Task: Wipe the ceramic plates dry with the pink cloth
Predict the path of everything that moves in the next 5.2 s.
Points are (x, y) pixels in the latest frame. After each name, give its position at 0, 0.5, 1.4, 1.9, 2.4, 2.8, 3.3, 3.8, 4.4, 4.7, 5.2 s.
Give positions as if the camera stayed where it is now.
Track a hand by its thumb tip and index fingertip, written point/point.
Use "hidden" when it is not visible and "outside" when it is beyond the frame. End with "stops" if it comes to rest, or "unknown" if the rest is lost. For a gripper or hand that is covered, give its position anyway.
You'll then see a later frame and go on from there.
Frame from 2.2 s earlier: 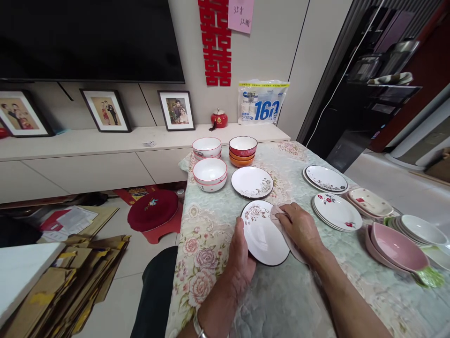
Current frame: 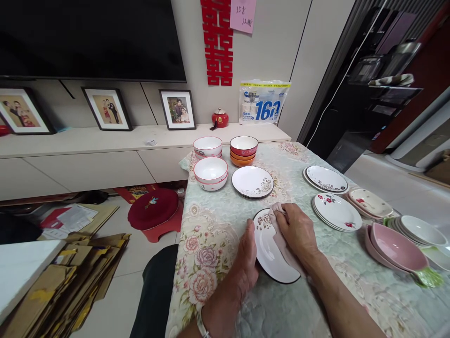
white floral plate with dark rim: (277, 246) (280, 250) (281, 248) (284, 253) (272, 236) (281, 252) (283, 250) (276, 236) (280, 250) (282, 244) (276, 237)
pink cloth: (282, 233) (275, 224) (274, 220) (271, 219) (285, 219) (263, 222) (276, 218) (284, 215) (262, 225) (281, 215) (281, 212)
left hand: (254, 219)/(267, 220) (256, 219)/(268, 221) (270, 252)/(270, 222) (271, 255)/(273, 227) (264, 244)/(259, 218) (270, 255)/(271, 229) (270, 255)/(272, 224) (265, 249)/(263, 216) (269, 255)/(270, 228) (268, 247)/(268, 219) (265, 251)/(266, 218)
right hand: (279, 212)/(279, 211) (271, 216)/(269, 210) (274, 213)/(269, 210) (271, 219)/(262, 215) (287, 213)/(285, 218) (264, 224)/(254, 215) (277, 216)/(269, 215) (285, 213)/(282, 211) (261, 224)/(251, 219) (284, 213)/(278, 208) (280, 209)/(277, 206)

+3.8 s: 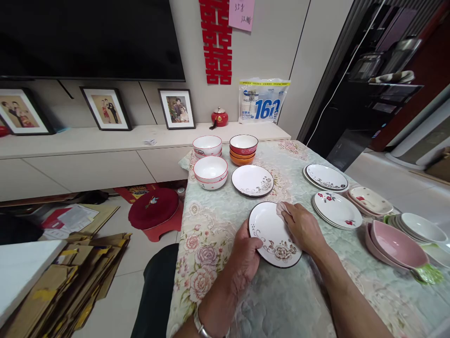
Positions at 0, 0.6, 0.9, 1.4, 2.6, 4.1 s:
white floral plate with dark rim: (276, 235) (279, 248) (282, 242) (276, 235) stops
pink cloth: (284, 213) (262, 224) (281, 214) (281, 211) (282, 211) (280, 218)
left hand: (265, 247)/(262, 215) (269, 253)/(270, 227) (268, 246)/(268, 218) (265, 249)/(265, 216) (264, 247)/(264, 216) (261, 228)/(263, 218)
right hand: (284, 211)/(281, 209) (261, 223)/(251, 218) (284, 211)/(278, 206) (280, 208)/(276, 205) (282, 208)/(279, 206) (282, 214)/(280, 215)

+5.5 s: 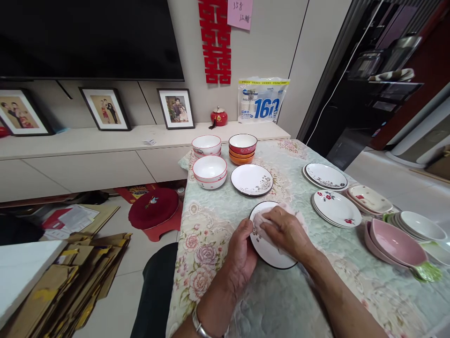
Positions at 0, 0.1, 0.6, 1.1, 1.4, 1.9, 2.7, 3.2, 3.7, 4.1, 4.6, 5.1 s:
white floral plate with dark rim: (274, 235) (274, 235) (273, 234) (270, 235) (267, 231) (262, 227) (262, 225) (266, 217) (281, 232) (279, 232) (277, 221) (271, 231)
pink cloth: (266, 226) (272, 223) (274, 216) (266, 223) (276, 222) (258, 226) (285, 225) (287, 228) (299, 242) (295, 212) (308, 231) (298, 211)
left hand: (254, 219)/(258, 220) (256, 221)/(257, 220) (255, 222)/(256, 219) (260, 221)/(262, 217) (252, 220)/(251, 213) (249, 218)/(248, 213) (257, 227)/(253, 212) (261, 225)/(256, 210) (271, 247)/(285, 228) (267, 247)/(283, 226) (267, 245)/(259, 204) (264, 227)/(257, 212)
right hand: (265, 223)/(261, 223) (271, 217)/(267, 216) (275, 214)/(273, 213) (263, 228)/(258, 225) (275, 218)/(276, 222) (258, 228)/(256, 229) (284, 203)/(281, 199) (287, 202)/(283, 206) (290, 200)/(285, 210) (285, 212)/(284, 210) (297, 206)/(291, 199) (297, 200)/(296, 194)

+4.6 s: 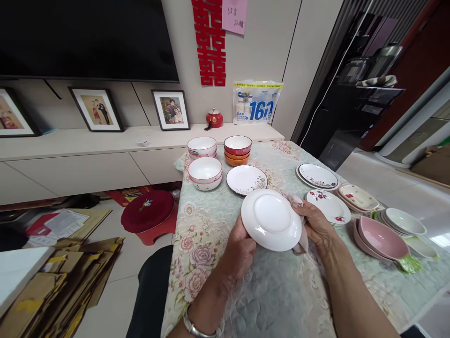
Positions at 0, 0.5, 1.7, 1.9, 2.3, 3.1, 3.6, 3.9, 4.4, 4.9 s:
white floral plate with dark rim: (271, 220) (265, 230) (269, 242) (266, 236) (266, 239) (272, 245) (270, 248) (274, 251) (272, 242) (272, 249)
pink cloth: (301, 229) (291, 211) (262, 206) (273, 208) (266, 206) (271, 210) (259, 211) (259, 209) (272, 210) (258, 211)
left hand: (262, 244)/(253, 204) (258, 226)/(252, 212) (265, 240)/(260, 219) (261, 231)/(255, 214) (264, 239)/(257, 214) (265, 239)/(261, 220) (269, 244)/(263, 221) (269, 247)/(266, 223) (265, 238)/(260, 219) (269, 244)/(264, 222)
right hand: (290, 205)/(285, 198) (290, 200)/(289, 194) (265, 212)/(260, 211) (275, 210)/(273, 214) (268, 211)/(263, 209) (274, 212)/(273, 218) (253, 228)/(244, 227) (261, 218)/(256, 219) (275, 210)/(274, 217) (254, 230)/(245, 230)

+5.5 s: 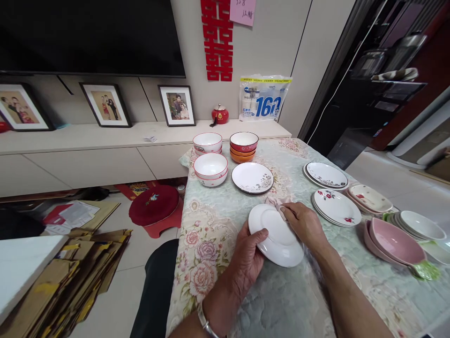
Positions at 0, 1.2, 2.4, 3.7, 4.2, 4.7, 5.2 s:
white floral plate with dark rim: (276, 235) (275, 236) (276, 237) (280, 242) (280, 249) (276, 237) (275, 242)
pink cloth: (277, 207) (280, 206) (281, 207) (276, 207) (259, 212) (278, 206) (259, 210)
left hand: (270, 232)/(263, 213) (273, 235)/(264, 214) (275, 239)/(264, 213) (275, 239)/(267, 215) (279, 246)/(271, 215) (272, 234)/(263, 214) (276, 242)/(265, 212)
right hand: (284, 208)/(281, 211) (288, 209)/(285, 213) (287, 208)/(285, 213) (281, 209)/(278, 213) (264, 220)/(257, 221) (284, 208)/(283, 216) (260, 228)/(251, 225)

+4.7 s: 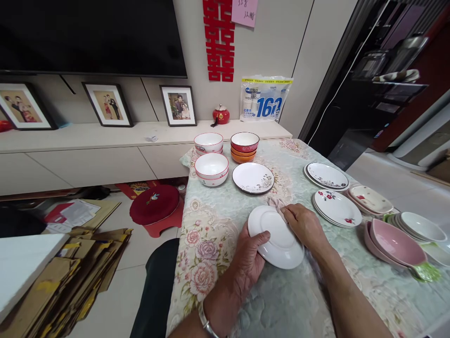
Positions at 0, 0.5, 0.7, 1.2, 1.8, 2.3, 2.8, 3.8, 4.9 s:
white floral plate with dark rim: (276, 237) (275, 242) (282, 246) (275, 237) (282, 252) (281, 241) (278, 249) (268, 233) (268, 233)
pink cloth: (278, 207) (259, 210) (270, 207) (278, 207) (258, 215) (277, 208) (258, 218) (264, 211) (269, 213)
left hand: (272, 234)/(264, 214) (276, 241)/(266, 212) (277, 245)/(271, 215) (275, 236)/(263, 213) (283, 246)/(275, 221) (274, 235)/(267, 215) (280, 245)/(273, 221) (254, 216)/(257, 209) (254, 217)/(258, 208)
right hand: (284, 209)/(283, 216) (261, 228)/(251, 225) (271, 217)/(265, 213) (285, 209)/(281, 212) (264, 221)/(258, 221) (284, 209)/(283, 218) (260, 230)/(253, 234) (267, 227)/(256, 223) (269, 227)/(266, 230)

